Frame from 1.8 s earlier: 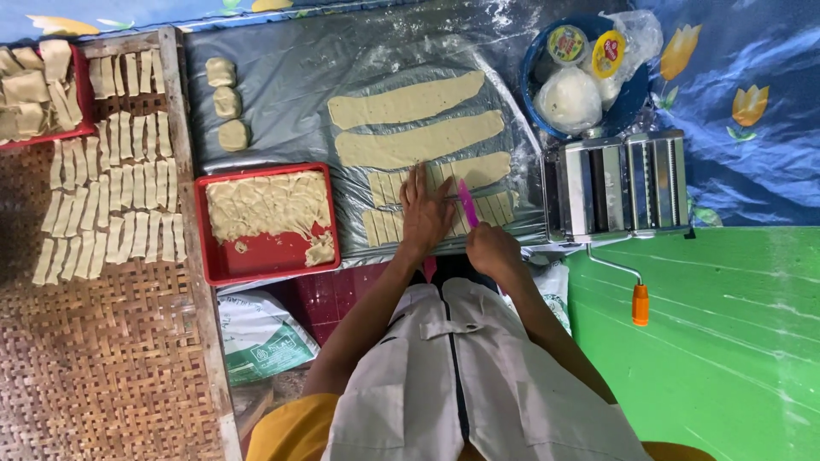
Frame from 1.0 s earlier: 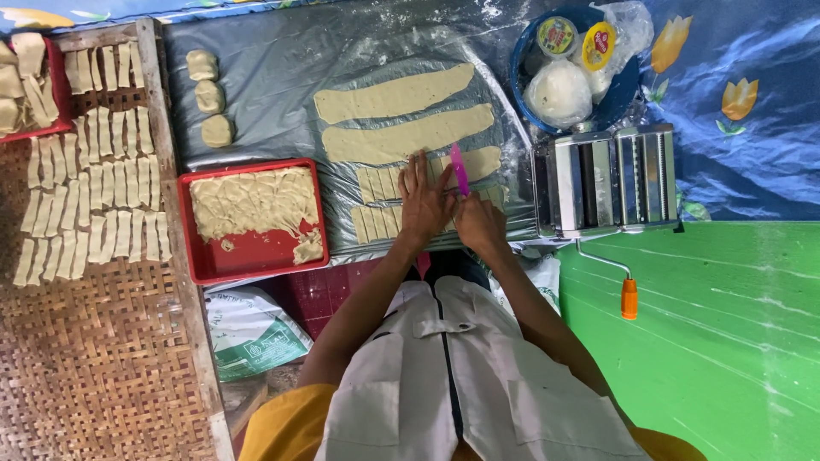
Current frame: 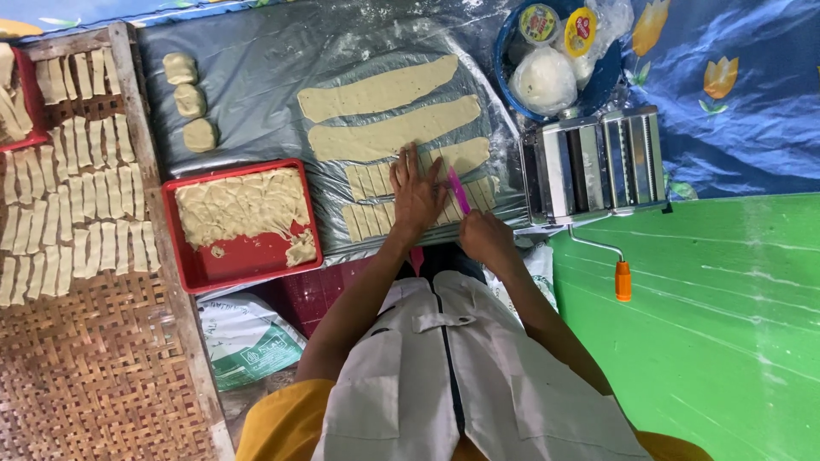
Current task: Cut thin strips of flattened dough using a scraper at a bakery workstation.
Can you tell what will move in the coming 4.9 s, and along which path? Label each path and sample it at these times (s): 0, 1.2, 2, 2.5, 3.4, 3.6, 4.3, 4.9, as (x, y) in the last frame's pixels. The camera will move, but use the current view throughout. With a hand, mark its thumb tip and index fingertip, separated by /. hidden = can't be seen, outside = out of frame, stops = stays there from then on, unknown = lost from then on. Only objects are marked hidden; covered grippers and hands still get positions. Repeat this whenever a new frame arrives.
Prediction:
pink plastic scraper: (460, 196) (459, 164) (459, 175) (466, 195) (466, 166) (464, 166) (479, 188) (484, 170)
left hand: (444, 188)/(441, 161) (447, 189)/(446, 161) (448, 190)/(446, 162) (451, 189)/(446, 164) (454, 189)/(453, 161) (454, 189)/(453, 163) (456, 187)/(451, 160) (466, 191)/(468, 161)
right hand: (460, 220)/(472, 229) (462, 189)/(469, 197) (457, 205)/(465, 209) (468, 219)/(478, 229) (466, 191)/(474, 196) (466, 191)/(473, 199) (482, 216)/(487, 222) (485, 195)/(492, 204)

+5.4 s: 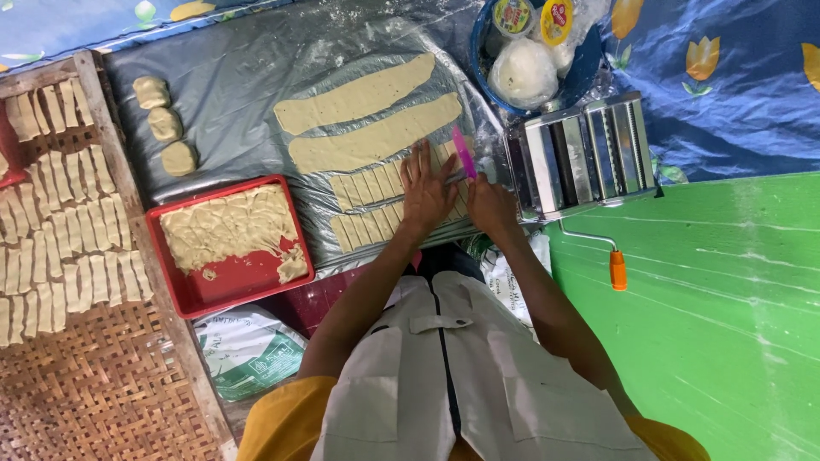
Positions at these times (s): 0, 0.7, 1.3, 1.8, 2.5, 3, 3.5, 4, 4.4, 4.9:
pink plastic scraper: (465, 156) (478, 174) (534, 185) (543, 188) (533, 186) (471, 194) (387, 197) (326, 143) (321, 137) (321, 144)
small dough scrap: hidden (478, 127) (478, 127) (503, 117) (436, 154) (388, 182) (284, 240) hidden hidden hidden
left hand: (456, 185)/(454, 158) (455, 180)/(452, 155) (483, 143)/(481, 122) (499, 119)/(497, 117) (474, 169)/(470, 169) (389, 184)/(383, 171) (284, 239)/(284, 233) (315, 248)/(305, 246) (303, 247)/(304, 249) (312, 201)/(310, 186)
right hand: (470, 181)/(477, 186) (484, 200)/(490, 210) (537, 212)/(528, 235) (550, 214)/(544, 234) (541, 212)/(538, 231) (481, 221)/(480, 238) (401, 225)/(407, 237) (331, 173)/(341, 183) (330, 168)/(339, 169) (332, 177)/(338, 177)

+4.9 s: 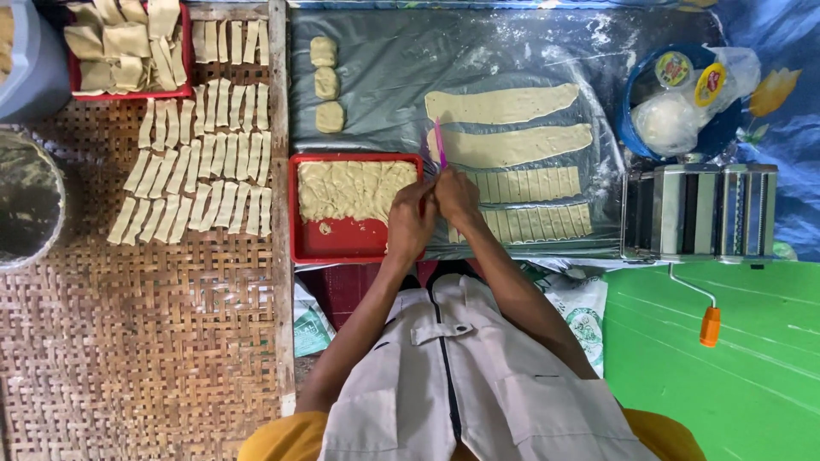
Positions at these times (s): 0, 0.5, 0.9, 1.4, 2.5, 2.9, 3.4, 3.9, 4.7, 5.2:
pink plastic scraper: (441, 149) (449, 186) (478, 212) (503, 209) (490, 183) (427, 169) (438, 169) (432, 172) (486, 185) (470, 185)
small dough scrap: (432, 143) (432, 143) (430, 146) hidden (361, 215) hidden hidden hidden hidden hidden
left hand: (433, 198)/(434, 184) (410, 175)/(411, 157) (420, 153)/(428, 130) (410, 161)/(413, 160) (375, 211)/(372, 201) (373, 236)/(370, 234) (392, 208)/(391, 198) (399, 200)/(398, 187) (416, 177)/(418, 174) (366, 245)/(367, 239)
right hand: (442, 181)/(444, 181) (441, 220)/(447, 226) (479, 243)/(478, 256) (504, 239)/(495, 255) (491, 217)/(487, 229) (438, 198)/(442, 196) (463, 177)/(467, 179) (457, 184)/(460, 192) (501, 212)/(497, 226) (485, 207)/(481, 220)

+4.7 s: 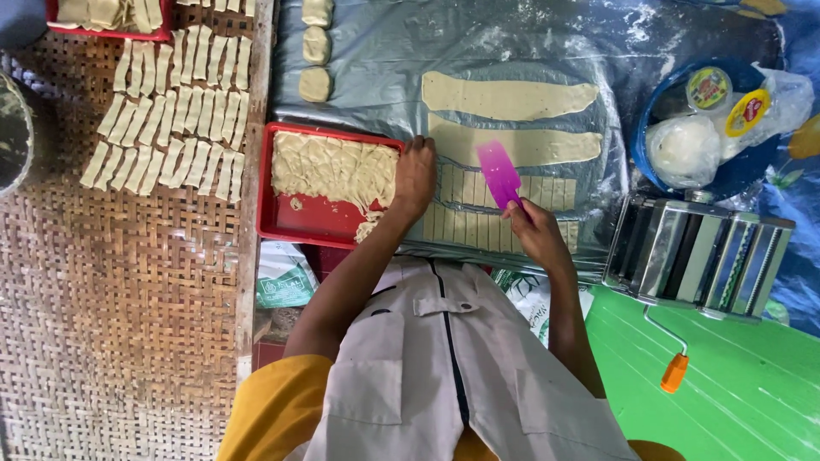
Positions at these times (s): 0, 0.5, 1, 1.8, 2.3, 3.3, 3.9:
pink plastic scraper: (500, 178) (483, 175) (445, 142) (458, 142) (460, 151) (479, 158) (472, 147)
left hand: (428, 159)/(430, 156) (367, 223)/(369, 217) (378, 239)/(372, 243) (438, 152)/(446, 138) (445, 158)/(452, 134) (454, 159)/(463, 132) (463, 165)/(464, 136)
right hand: (511, 207)/(505, 222) (495, 200)/(489, 213) (439, 176)/(446, 182) (455, 177)/(457, 185) (454, 184)/(459, 190) (475, 184)/(479, 197) (469, 174)/(474, 186)

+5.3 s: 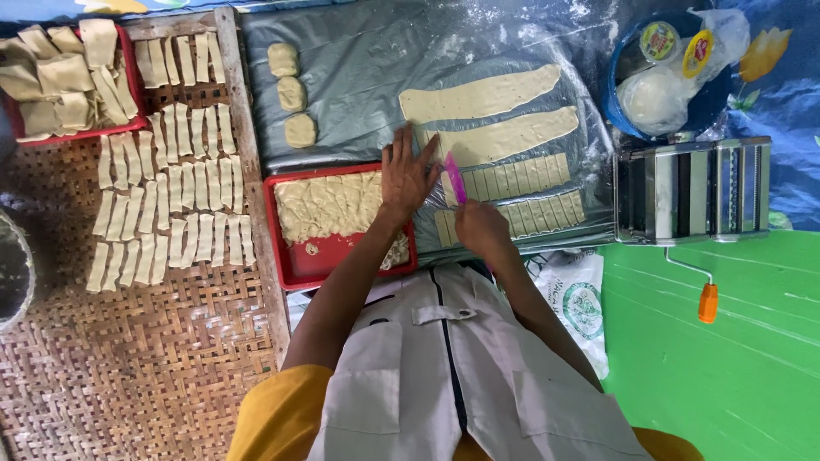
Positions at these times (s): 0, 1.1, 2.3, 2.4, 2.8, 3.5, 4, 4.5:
pink plastic scraper: (456, 182) (458, 148) (471, 182) (471, 182) (468, 180) (465, 151) stops
left hand: (439, 163)/(436, 137) (453, 171)/(448, 140) (456, 171)/(450, 140) (456, 171)/(450, 140) (454, 171)/(449, 140) (457, 180)/(458, 144) stops
right hand: (454, 208)/(464, 218) (462, 173)/(466, 186) (474, 206)/(478, 220) (472, 208)/(479, 222) (469, 207)/(476, 218) (469, 177)/(477, 188) stops

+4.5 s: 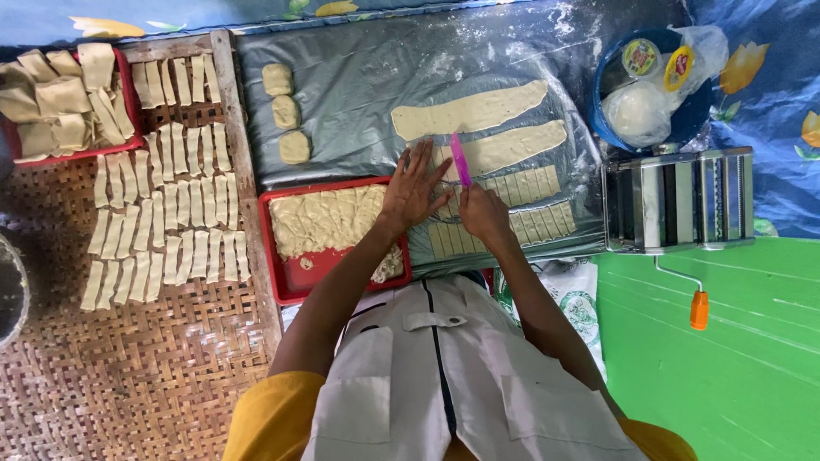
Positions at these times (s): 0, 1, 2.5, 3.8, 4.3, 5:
pink plastic scraper: (460, 163) (467, 187) (467, 160) (466, 171) (475, 195) (475, 178)
right hand: (462, 189)/(469, 199) (465, 219)/(473, 226) (471, 184)/(476, 193) (465, 200)/(473, 211) (476, 217)/(483, 228) (474, 204)/(479, 220)

